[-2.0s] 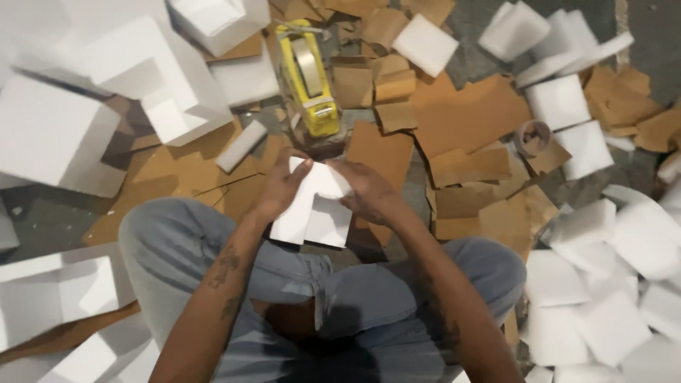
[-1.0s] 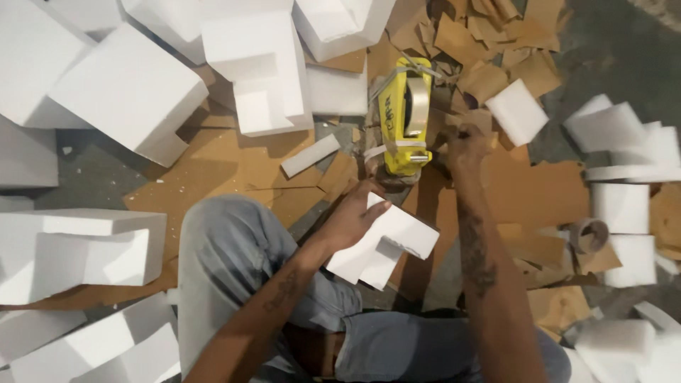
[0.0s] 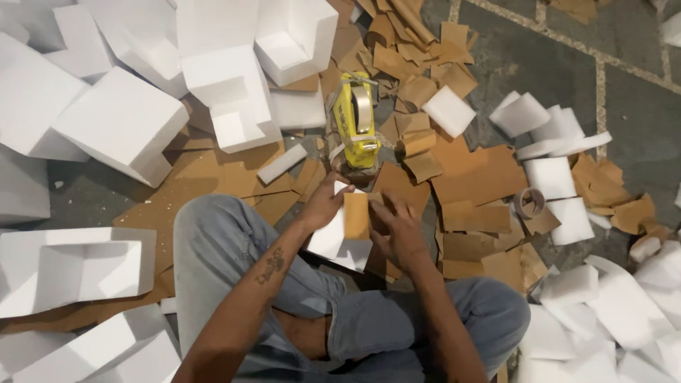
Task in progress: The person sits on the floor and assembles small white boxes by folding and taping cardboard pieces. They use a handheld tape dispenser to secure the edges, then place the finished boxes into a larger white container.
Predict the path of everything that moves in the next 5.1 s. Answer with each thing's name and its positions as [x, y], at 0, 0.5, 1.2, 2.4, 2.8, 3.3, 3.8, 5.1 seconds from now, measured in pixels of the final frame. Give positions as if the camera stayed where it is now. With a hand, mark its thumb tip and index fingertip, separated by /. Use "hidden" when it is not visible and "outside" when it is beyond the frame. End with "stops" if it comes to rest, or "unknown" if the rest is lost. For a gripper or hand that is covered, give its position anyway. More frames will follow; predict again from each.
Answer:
folded brown cardboard piece: [360, 215] [362, 215] [364, 209] [376, 200] [376, 179] [370, 178] [360, 182] [376, 184]
left hand: [353, 188]/[347, 187] [354, 186]/[347, 182] [349, 186]/[347, 181] [355, 187]/[347, 182] [348, 189]/[346, 179] [367, 199]/[350, 169] [341, 178]/[332, 185] [343, 177]/[335, 191]
right hand: [374, 234]/[373, 202] [368, 243]/[374, 194] [368, 242]/[380, 194] [378, 216]/[384, 196] [370, 201]/[384, 183] [366, 195]/[381, 181] [349, 211]/[384, 179] [402, 176]/[431, 167]

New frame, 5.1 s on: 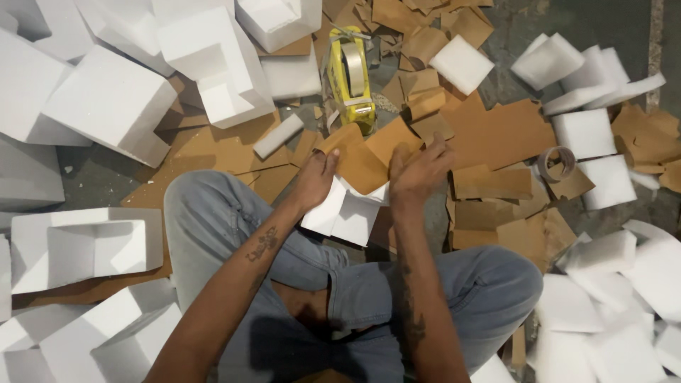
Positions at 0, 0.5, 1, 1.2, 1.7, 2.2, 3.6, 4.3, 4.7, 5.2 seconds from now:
white foam corner block with cardboard backing: [345, 207] [338, 207] [334, 198] [341, 197] [341, 196] [342, 196] [344, 197] [347, 193] stops
folded brown cardboard piece: [369, 155] [360, 152] [370, 199] [353, 212] [353, 214] [351, 215] [341, 218] [352, 215] stops
left hand: [337, 150]/[331, 165] [335, 151]/[335, 157] [322, 147]/[335, 157] [327, 149]/[335, 157] [333, 151]/[335, 157] [337, 154]/[336, 155] [338, 155]/[336, 155] [340, 153]/[338, 153] stops
right hand: [399, 145]/[431, 133] [363, 188]/[360, 157] [362, 231]/[354, 203] [349, 242]/[347, 214] [342, 238]/[350, 214] [333, 239]/[341, 211] [343, 229]/[350, 206] [348, 232]/[353, 212] [343, 234]/[346, 208] [344, 228]/[347, 208]

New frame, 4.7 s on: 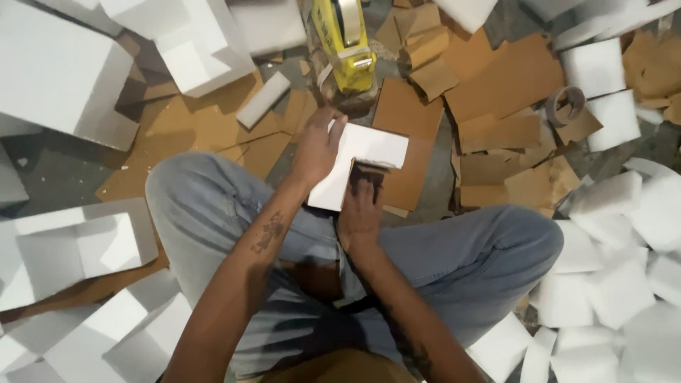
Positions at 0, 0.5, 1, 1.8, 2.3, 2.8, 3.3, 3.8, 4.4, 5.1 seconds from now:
white foam corner block with cardboard backing: [353, 162] [354, 159] [355, 157] [351, 158] [351, 148] [347, 143] [351, 146] [353, 145] [356, 146] [368, 166]
folded brown cardboard piece: [358, 181] [357, 181] [357, 170] [356, 185] [364, 175] [357, 170] [357, 174] [366, 173] [365, 172] [375, 184]
left hand: [343, 118]/[339, 118] [343, 115]/[340, 116] [347, 120]/[340, 117] [352, 149]/[342, 121] [334, 140]/[332, 109] [329, 138]/[326, 101] [346, 144]/[334, 95] [343, 144]/[332, 98] [339, 135]/[339, 110] [358, 169]/[357, 128]
right hand: [346, 205]/[348, 177] [347, 198]/[349, 177] [344, 184]/[349, 169] [372, 164]/[358, 169] [419, 124]/[410, 100] [391, 59]/[390, 67] [369, 149]/[382, 158] [402, 125]/[407, 118] [364, 78]/[365, 91] [378, 120]/[388, 106]

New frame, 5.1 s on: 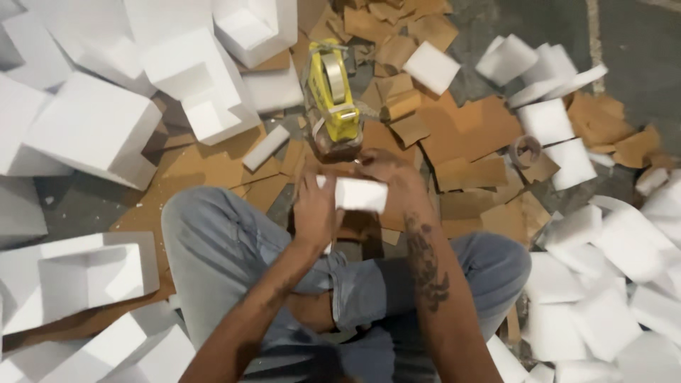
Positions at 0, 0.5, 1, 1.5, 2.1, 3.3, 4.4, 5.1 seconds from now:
white foam corner block with cardboard backing: [349, 207] [344, 201] [347, 200] [339, 192] [334, 193] [332, 193] [337, 191] [345, 204]
folded brown cardboard piece: [356, 223] [352, 218] [355, 218] [347, 205] [337, 209] [333, 206] [341, 204] [346, 213]
left hand: [339, 209]/[335, 173] [334, 204]/[305, 178] [343, 207]/[304, 166] [336, 188]/[331, 152] [321, 173]/[332, 158] [319, 169]/[325, 159] [318, 175]/[323, 161] [314, 208]/[307, 185]
right hand: [357, 170]/[365, 158] [382, 199]/[379, 177] [368, 186]/[378, 163] [349, 180]/[340, 151] [353, 184]/[347, 163] [346, 181]/[355, 194] [352, 150]/[357, 154] [358, 201]/[372, 185]

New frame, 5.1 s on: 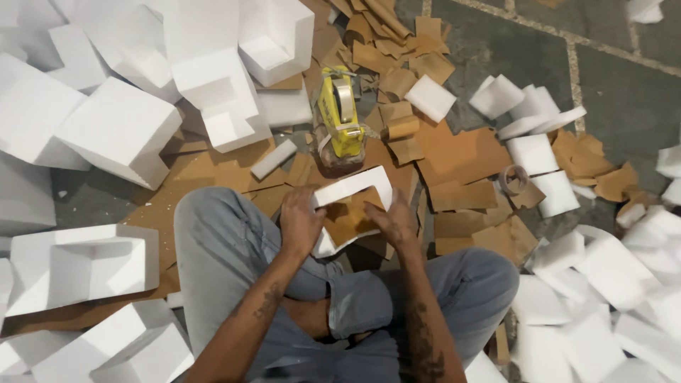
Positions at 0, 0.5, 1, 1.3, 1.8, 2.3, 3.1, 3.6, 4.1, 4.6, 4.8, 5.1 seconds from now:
white foam corner block with cardboard backing: [351, 210] [353, 213] [345, 198] [349, 196] [345, 198] [347, 195] [353, 198] [349, 221] [345, 200] [345, 202] [341, 204] [351, 202]
folded brown cardboard piece: [351, 218] [352, 234] [348, 215] [349, 214] [345, 215] [346, 214] [353, 215] [349, 238] [351, 210] [352, 222] [345, 224] [348, 218]
left hand: [321, 211]/[317, 188] [355, 214]/[359, 167] [331, 181]/[337, 165] [335, 184]/[340, 163] [337, 173]/[339, 160] [335, 177]/[339, 161] [335, 185]/[340, 166] [327, 205]/[334, 185] [326, 205]/[301, 181] [351, 208]/[355, 156] [356, 199]/[368, 169] [341, 195]/[348, 159]
right hand: [363, 207]/[377, 194] [358, 209]/[367, 173] [388, 166]/[392, 152] [357, 116]/[358, 121] [370, 178]/[370, 191] [360, 200]/[373, 202] [351, 144]/[351, 143] [375, 188]/[374, 187] [367, 207]/[399, 183] [363, 206]/[392, 171] [358, 206]/[387, 171] [368, 199]/[383, 168]

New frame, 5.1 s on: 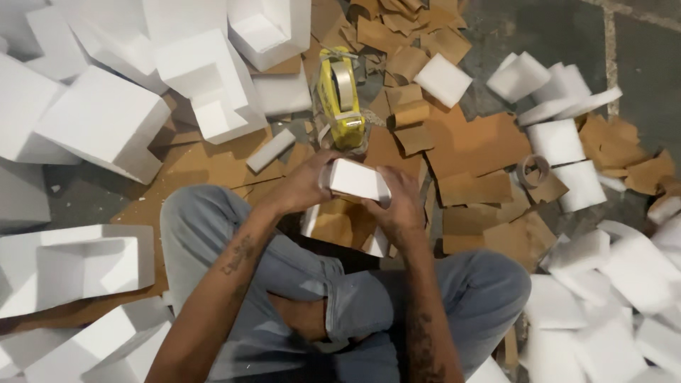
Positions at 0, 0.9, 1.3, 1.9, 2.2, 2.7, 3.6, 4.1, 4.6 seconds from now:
white foam corner block with cardboard backing: [347, 205] [347, 202] [356, 203] [361, 202] [355, 202] [351, 203] [361, 212] [388, 194] [392, 193]
left hand: [335, 198]/[344, 158] [335, 196]/[337, 165] [338, 199]/[339, 164] [339, 200]/[340, 162] [337, 201]/[340, 165] [338, 200]/[342, 165] [341, 202]/[344, 172] [343, 222]/[354, 206] [368, 242]/[342, 182]
right hand: [365, 201]/[382, 168] [380, 130]/[382, 148] [354, 198]/[350, 200] [358, 213]/[354, 210] [342, 204]/[337, 203] [352, 137]/[359, 138] [370, 165]/[368, 164] [441, 175]/[415, 179] [434, 192]/[433, 172]

